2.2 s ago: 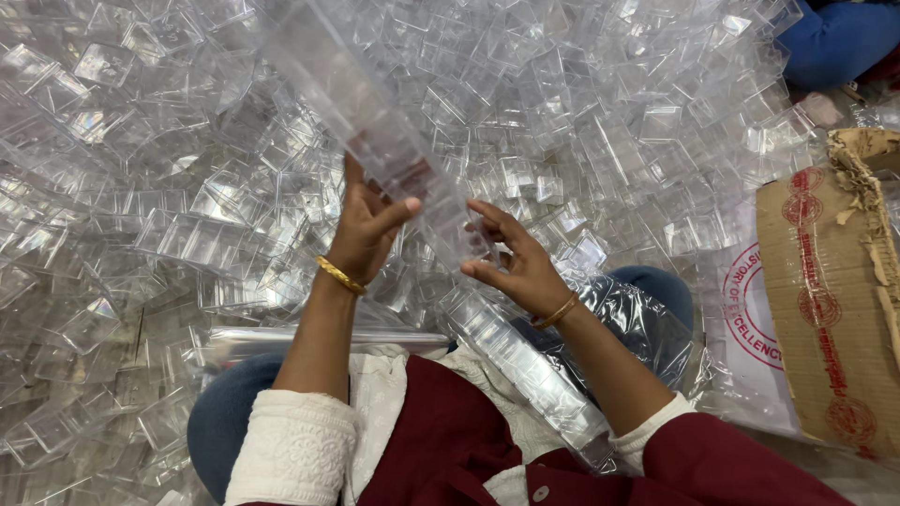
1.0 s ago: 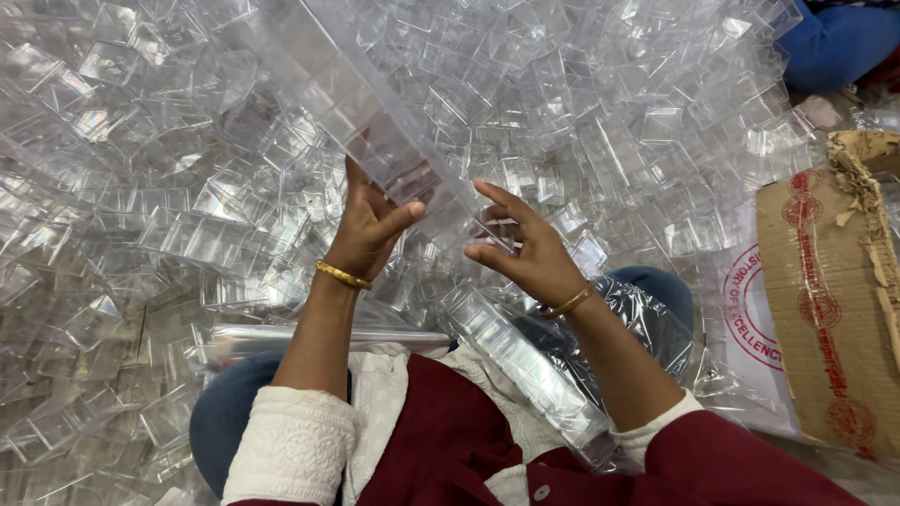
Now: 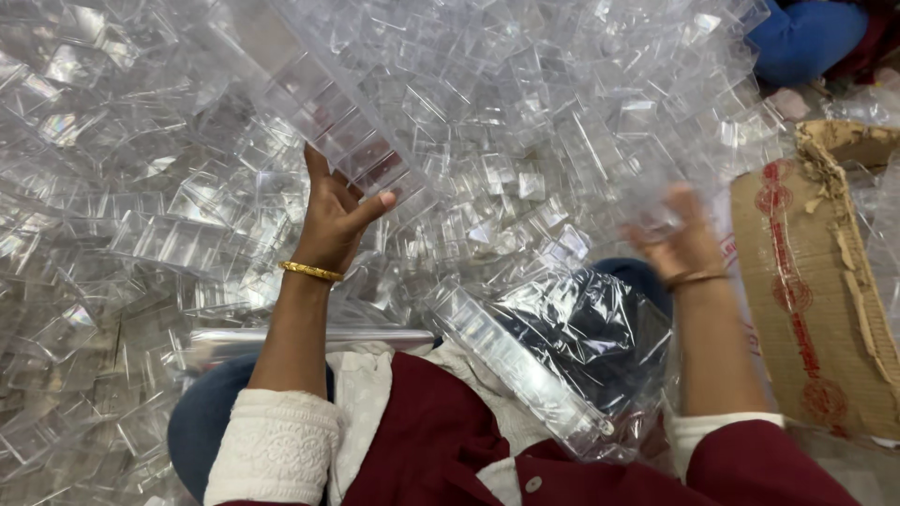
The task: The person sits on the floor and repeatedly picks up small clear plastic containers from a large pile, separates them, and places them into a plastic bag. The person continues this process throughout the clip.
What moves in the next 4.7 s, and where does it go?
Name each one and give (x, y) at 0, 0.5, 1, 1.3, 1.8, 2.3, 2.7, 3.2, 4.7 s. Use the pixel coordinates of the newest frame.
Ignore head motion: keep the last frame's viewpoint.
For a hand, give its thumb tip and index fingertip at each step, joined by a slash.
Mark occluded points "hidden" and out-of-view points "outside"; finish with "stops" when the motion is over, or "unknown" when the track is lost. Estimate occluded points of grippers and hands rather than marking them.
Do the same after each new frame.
stack of clear plastic containers: (326, 105) (509, 170) (655, 243) (710, 286) outside (713, 406) (670, 387) (581, 342) (505, 317)
clear plastic bag with containers: (555, 351) (555, 351) (555, 351) (555, 351) (551, 353) (557, 334) (576, 353) (585, 358) (540, 351)
left hand: (393, 201)/(317, 119) (467, 251)/(411, 146) (508, 282)/(466, 169) (567, 297)/(526, 185) (704, 453)/(736, 414) (715, 387)/(736, 345) (753, 466)/(784, 404) (754, 502)/(816, 461) (371, 175)/(362, 158)
right hand: (679, 174)/(655, 175) (508, 301)/(514, 225) (547, 325)/(549, 254) (571, 333)/(577, 259) (819, 432)/(871, 375) (756, 501)/(784, 451) (736, 480)/(769, 422) (680, 415)/(669, 382) (394, 238)/(399, 162)

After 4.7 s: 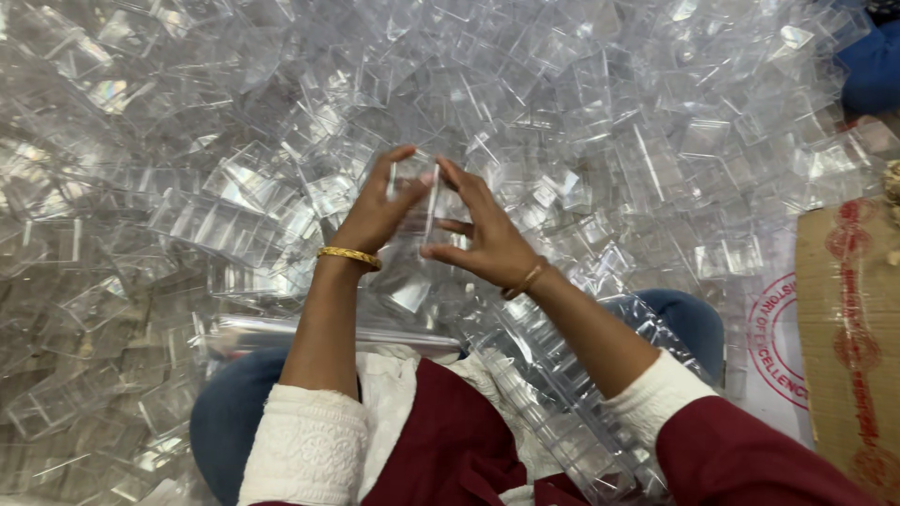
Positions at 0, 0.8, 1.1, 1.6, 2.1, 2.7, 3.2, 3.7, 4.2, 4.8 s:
stack of clear plastic containers: (415, 200) (391, 160) (393, 161) (445, 190) (456, 189) (421, 181) (471, 215) (467, 172) (460, 170) (490, 188)
small clear plastic container: hidden hidden (434, 227) (502, 147) (475, 178) hidden hidden hidden hidden hidden
short stack of clear containers: (650, 166) (650, 166) (650, 166) (650, 166) (650, 166) (650, 166) (650, 166) (649, 153) (596, 171) (615, 130)
left hand: (418, 175)/(408, 155) (388, 155)/(369, 145) (392, 169)/(372, 144) (449, 197)/(422, 157) (463, 216)/(435, 161) (420, 184)/(394, 167) (460, 229)/(434, 206) (450, 196)/(436, 187) (440, 182)/(456, 185) (463, 206)/(460, 202)
right hand: (434, 245)/(448, 165) (447, 222)/(450, 204) (418, 250)/(438, 213) (504, 164)/(531, 124) (505, 174)/(488, 154) (472, 227)/(490, 181) (526, 211)/(497, 147) (637, 177)/(665, 138) (612, 190)/(603, 171) (607, 179)/(609, 131)

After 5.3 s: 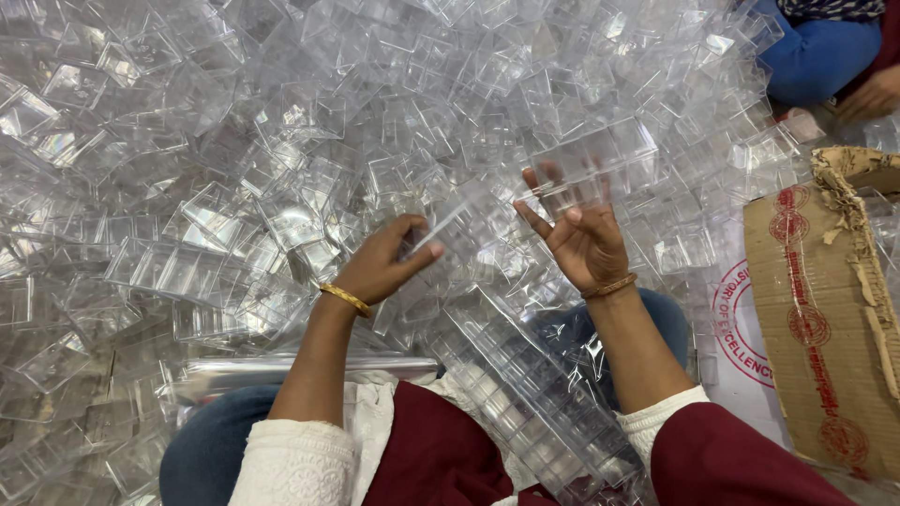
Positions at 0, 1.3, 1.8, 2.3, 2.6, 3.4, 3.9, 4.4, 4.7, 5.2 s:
stack of clear plastic containers: (464, 218) (395, 161) (377, 141) (379, 148) (340, 113) (411, 180) (417, 168) (468, 221) (497, 239) (497, 229)
small clear plastic container: hidden hidden hidden (451, 251) (495, 259) hidden hidden hidden hidden hidden
small clear plastic container: hidden hidden hidden hidden hidden hidden (563, 260) (618, 203) (576, 223) hidden
left hand: (440, 252)/(425, 235) (408, 210)/(378, 172) (424, 225)/(374, 156) (420, 219)/(357, 155) (405, 219)/(333, 150) (428, 278)/(394, 198) (417, 272)/(393, 201) (413, 279)/(422, 212) (414, 285)/(438, 224) (417, 278)/(433, 217)
right hand: (569, 216)/(580, 152) (478, 236)/(450, 226) (443, 261)/(450, 200) (441, 260)/(444, 225) (492, 272)/(497, 233) outside (564, 281)/(577, 254) (657, 213)/(629, 172) (609, 218)/(570, 193) (592, 196)/(553, 193)

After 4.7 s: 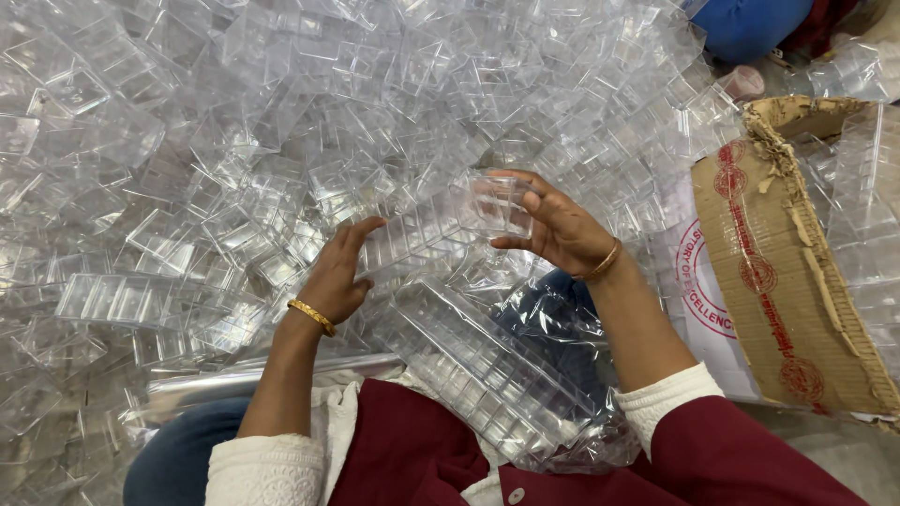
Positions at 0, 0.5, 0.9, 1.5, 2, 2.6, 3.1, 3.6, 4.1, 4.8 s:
stack of clear plastic containers: (436, 229) (440, 219) (419, 188) (419, 199) (443, 213) (451, 267) (467, 307) (474, 310) (480, 310) (507, 303)
small clear plastic container: hidden hidden (499, 205) (517, 169) (509, 195) hidden hidden hidden hidden hidden
left hand: (369, 284)/(381, 222) (371, 277)/(376, 216) (360, 264)/(352, 202) (356, 269)/(355, 206) (333, 262)/(364, 209) (331, 249)/(316, 220) (334, 296)/(329, 264) (351, 310)/(355, 284) (360, 300)/(358, 271) (395, 309)/(397, 268)
right hand: (529, 194)/(497, 176) (521, 176)/(491, 178) (498, 252)/(487, 222) (518, 191)/(546, 147) (512, 208)/(524, 181) (545, 310)/(558, 249) (568, 348)/(562, 288) (550, 364)/(563, 296) (547, 369)/(561, 303) (581, 359)/(596, 302)

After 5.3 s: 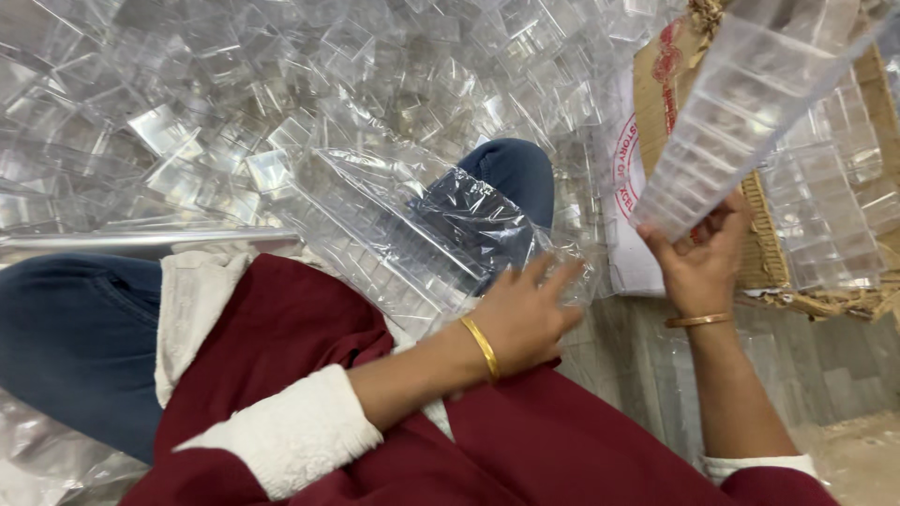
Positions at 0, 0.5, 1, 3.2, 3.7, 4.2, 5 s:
clear plastic bag with containers: (436, 232) (429, 239) (443, 225) (791, 403) (743, 396) (743, 396) hidden
stack of clear plastic containers: (745, 105) (575, 264) (453, 182) hidden hidden hidden hidden
left hand: (561, 330)/(575, 307) (546, 245)/(569, 219) (646, 283)/(660, 230) unknown
right hand: (640, 233)/(703, 192) (617, 329)/(651, 288) (543, 270)/(559, 215) outside (748, 447)/(799, 428) (624, 221)/(665, 168) (286, 146)/(302, 159)

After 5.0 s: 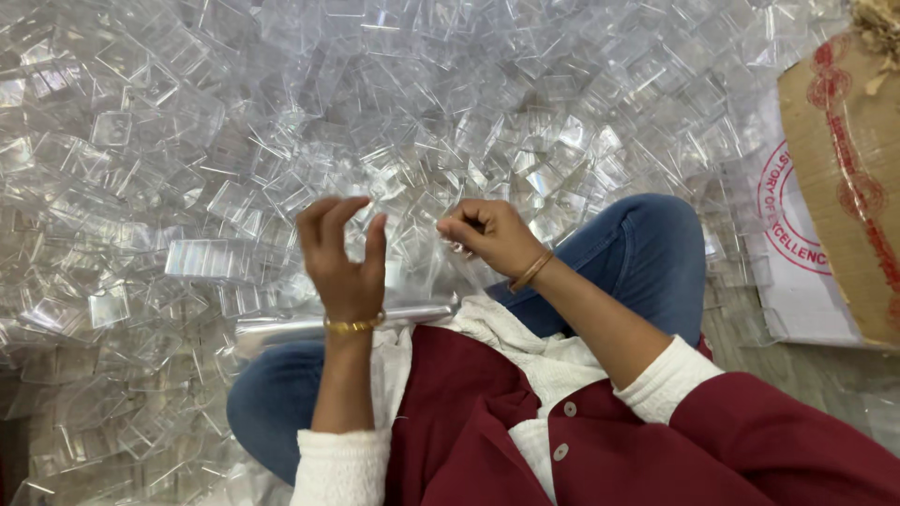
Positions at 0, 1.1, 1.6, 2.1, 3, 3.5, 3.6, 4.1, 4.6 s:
empty clear plastic bag: (436, 267) (462, 352) (455, 288) (456, 340) (445, 371) stops
small clear plastic containers: hidden hidden hidden (386, 181) (456, 212) (431, 192) (426, 198) (450, 220) (450, 207)
left hand: (383, 221)/(364, 210) (446, 392)/(475, 355) (416, 239)/(407, 240) (385, 197)/(364, 172) (460, 241)/(437, 193) (423, 209)/(415, 179) (421, 206)/(414, 183) (451, 228)/(439, 197) (449, 227)/(430, 189)
right hand: (444, 233)/(456, 241) (505, 308)/(474, 316) (505, 226)/(478, 210) (458, 304)/(449, 282) (481, 214)/(485, 179) (515, 154)/(458, 132) (517, 169)/(476, 145) (480, 189)/(488, 159) (477, 144)/(461, 156)

